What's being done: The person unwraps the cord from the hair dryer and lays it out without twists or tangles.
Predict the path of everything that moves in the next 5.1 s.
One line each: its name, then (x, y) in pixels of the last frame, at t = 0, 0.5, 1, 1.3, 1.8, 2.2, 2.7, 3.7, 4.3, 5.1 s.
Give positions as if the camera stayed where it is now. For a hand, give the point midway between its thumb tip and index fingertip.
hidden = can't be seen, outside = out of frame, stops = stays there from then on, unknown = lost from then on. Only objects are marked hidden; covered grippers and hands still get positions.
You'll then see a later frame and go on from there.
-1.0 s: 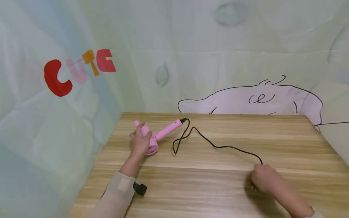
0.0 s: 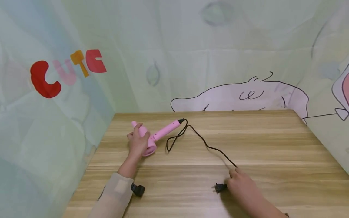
pink hair dryer: (153, 138) (155, 138) (152, 138) (151, 137) (150, 138) (150, 139) (150, 139) (147, 139) stops
black power cord with plug: (203, 140) (202, 139) (201, 139) (201, 138) (199, 136) (202, 136) (206, 135) (227, 130) (234, 130) (226, 134)
left hand: (139, 126) (141, 126) (138, 125) (137, 124) (136, 124) (136, 125) (136, 126) (133, 127) (130, 128) (133, 128)
right hand: (223, 182) (208, 185) (201, 156) (195, 138) (195, 135) (199, 135) (205, 135) (232, 132) (241, 134) (214, 135)

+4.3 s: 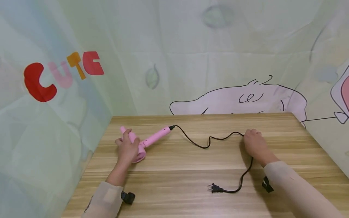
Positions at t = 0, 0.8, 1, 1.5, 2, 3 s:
black power cord with plug: (234, 133) (226, 138) (225, 138) (225, 139) (226, 139) hidden
right hand: (241, 137) (214, 138) stops

